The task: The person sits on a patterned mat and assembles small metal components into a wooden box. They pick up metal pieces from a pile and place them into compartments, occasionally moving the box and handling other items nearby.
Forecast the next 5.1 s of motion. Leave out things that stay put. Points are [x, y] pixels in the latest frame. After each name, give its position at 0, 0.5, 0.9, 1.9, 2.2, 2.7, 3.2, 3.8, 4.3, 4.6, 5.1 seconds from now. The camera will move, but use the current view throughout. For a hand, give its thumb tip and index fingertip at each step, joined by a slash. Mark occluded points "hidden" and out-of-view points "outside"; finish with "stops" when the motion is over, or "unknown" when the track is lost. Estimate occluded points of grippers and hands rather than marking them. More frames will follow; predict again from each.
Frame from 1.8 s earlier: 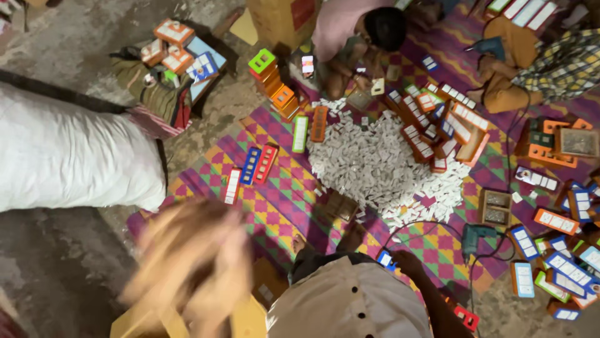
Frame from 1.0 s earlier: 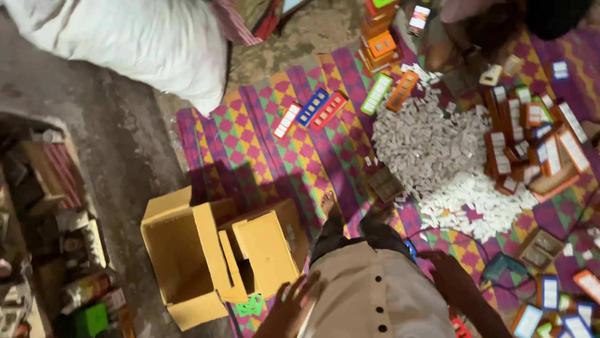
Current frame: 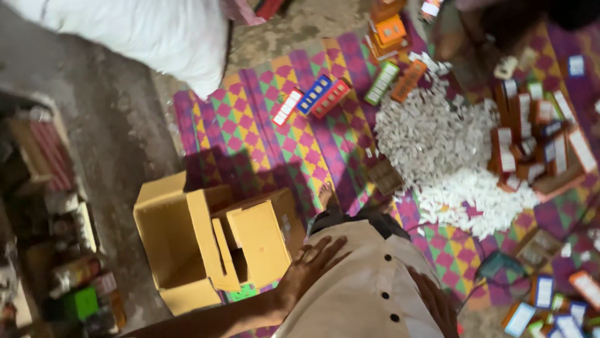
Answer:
left hand: [325, 278]/[347, 245] [299, 250]/[347, 243] [316, 239]/[361, 235] [367, 244]/[407, 249] [370, 228]/[408, 237] [358, 217]/[398, 228] [361, 226]/[396, 241] [332, 277]/[360, 254] [317, 294]/[321, 261] [291, 278]/[285, 266] [267, 300]/[251, 299]
right hand: [424, 287]/[419, 270] [399, 311]/[398, 292] [398, 310]/[403, 290] [394, 319]/[397, 313] [373, 307]/[375, 302] [348, 305]/[356, 300] [329, 318]/[341, 304] [422, 309]/[422, 298] [414, 254]/[401, 248] [382, 224]/[371, 228] [199, 200]/[191, 200]

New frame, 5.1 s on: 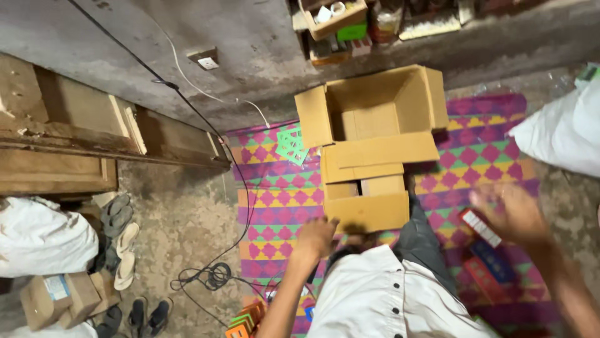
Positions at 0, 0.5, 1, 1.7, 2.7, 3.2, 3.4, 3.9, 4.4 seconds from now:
two-compartment wooden box of screws and nuts: outside outside outside [387, 208] outside outside outside outside outside
left hand: [339, 242]/[337, 220] [407, 222]/[395, 213] [396, 143]/[395, 137] [388, 218]/[366, 198] outside outside outside outside [388, 297]/[382, 316]
right hand: [476, 205]/[475, 193] outside outside [401, 152]/[389, 146] outside outside outside outside outside/[334, 333]

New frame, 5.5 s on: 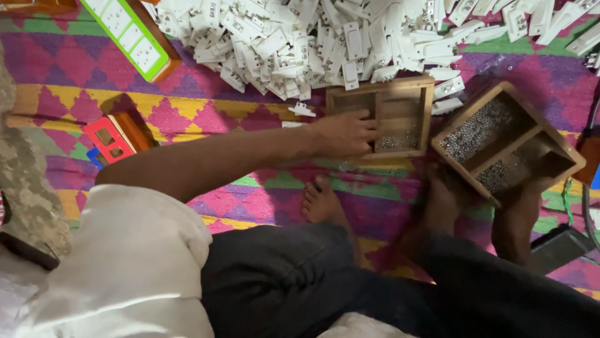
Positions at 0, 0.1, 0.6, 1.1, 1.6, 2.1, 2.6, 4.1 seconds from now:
mostly empty divided wooden tray: [380, 118] [380, 118] [383, 117] [389, 112] [477, 125] [585, 137] [588, 154] [587, 146]
left hand: [356, 152]/[359, 148] [353, 150]/[355, 148] [357, 141]/[369, 122] [325, 97]/[318, 93] [339, 99]/[331, 93] [299, 168]/[316, 154] [483, 110]/[495, 78] [543, 125]/[583, 113]
right hand: [529, 176]/[515, 175] [527, 173]/[512, 177] [533, 156]/[532, 168] [425, 101]/[444, 80] [508, 123]/[521, 110] [439, 152]/[454, 144] [425, 163]/[430, 150] [551, 175]/[592, 161]

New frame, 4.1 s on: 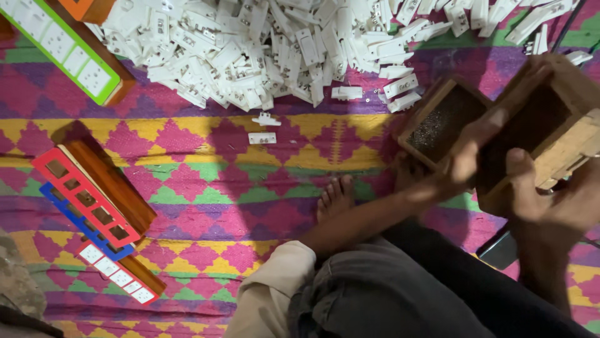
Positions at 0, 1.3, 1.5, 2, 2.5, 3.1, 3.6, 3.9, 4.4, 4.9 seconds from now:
two-compartment wooden box of screws and nuts: [445, 124] [445, 124] [445, 124] [463, 139] [464, 135] [462, 139] [360, 135] stops
mostly empty divided wooden tray: [542, 131] [569, 153] [568, 156] [542, 149] [550, 118] [568, 106] [498, 52] stops
left hand: [499, 114]/[534, 100] [458, 97]/[468, 101] [471, 121]/[475, 115] [442, 112]/[455, 92] [418, 111]/[424, 91] [399, 135]/[408, 98] [320, 157]/[301, 130] [323, 150]/[307, 127] [324, 149]/[311, 125] [320, 140]/[310, 125]
right hand: [513, 163]/[548, 145] [397, 171]/[417, 152] [401, 169]/[416, 152] [497, 185]/[501, 162] [401, 169]/[406, 155] [410, 167]/[408, 153] [512, 85]/[511, 77] [383, 131]/[382, 111] [394, 146]/[392, 120] [398, 141]/[397, 130]

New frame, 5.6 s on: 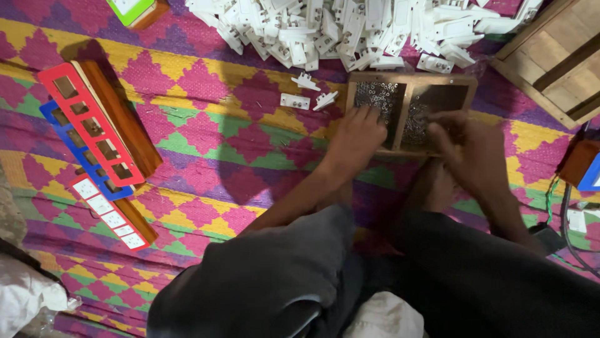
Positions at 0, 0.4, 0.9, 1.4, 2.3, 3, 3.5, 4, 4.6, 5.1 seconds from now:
small metal screws: hidden hidden [429, 136] [430, 126] [399, 124] hidden hidden hidden hidden hidden
left hand: [372, 134]/[374, 129] [386, 126]/[392, 114] [411, 130]/[421, 116] [427, 124]/[429, 114] [392, 123]/[395, 120] [274, 75]/[281, 77] [242, 183]/[241, 200] [262, 194]/[263, 203] [47, 138]/[58, 137] [306, 78]/[308, 45]
right hand: [435, 129]/[436, 120] [421, 127]/[420, 117] [447, 131]/[436, 121] [431, 133]/[435, 122] [407, 128]/[414, 121] [464, 147]/[457, 157] [487, 154]/[453, 139] [513, 251]/[500, 229] [398, 138]/[412, 135] [380, 127]/[385, 122]

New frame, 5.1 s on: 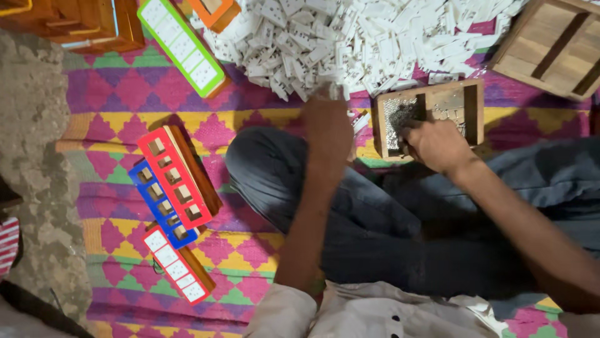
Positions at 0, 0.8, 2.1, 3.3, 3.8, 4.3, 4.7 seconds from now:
small metal screws: hidden hidden hidden hidden hidden [397, 119] [381, 112]
left hand: [343, 111]/[340, 86] [394, 135]/[392, 133] [372, 90]/[375, 86] [379, 91]/[381, 86] [383, 91]/[385, 87] [391, 103]/[404, 102] [375, 100]/[386, 97]
right hand: [410, 143]/[412, 140] [474, 95]/[460, 102] [397, 140]/[402, 138] [394, 124]/[395, 120] [395, 121]/[393, 115] [408, 119]/[407, 108] [426, 142]/[420, 142]

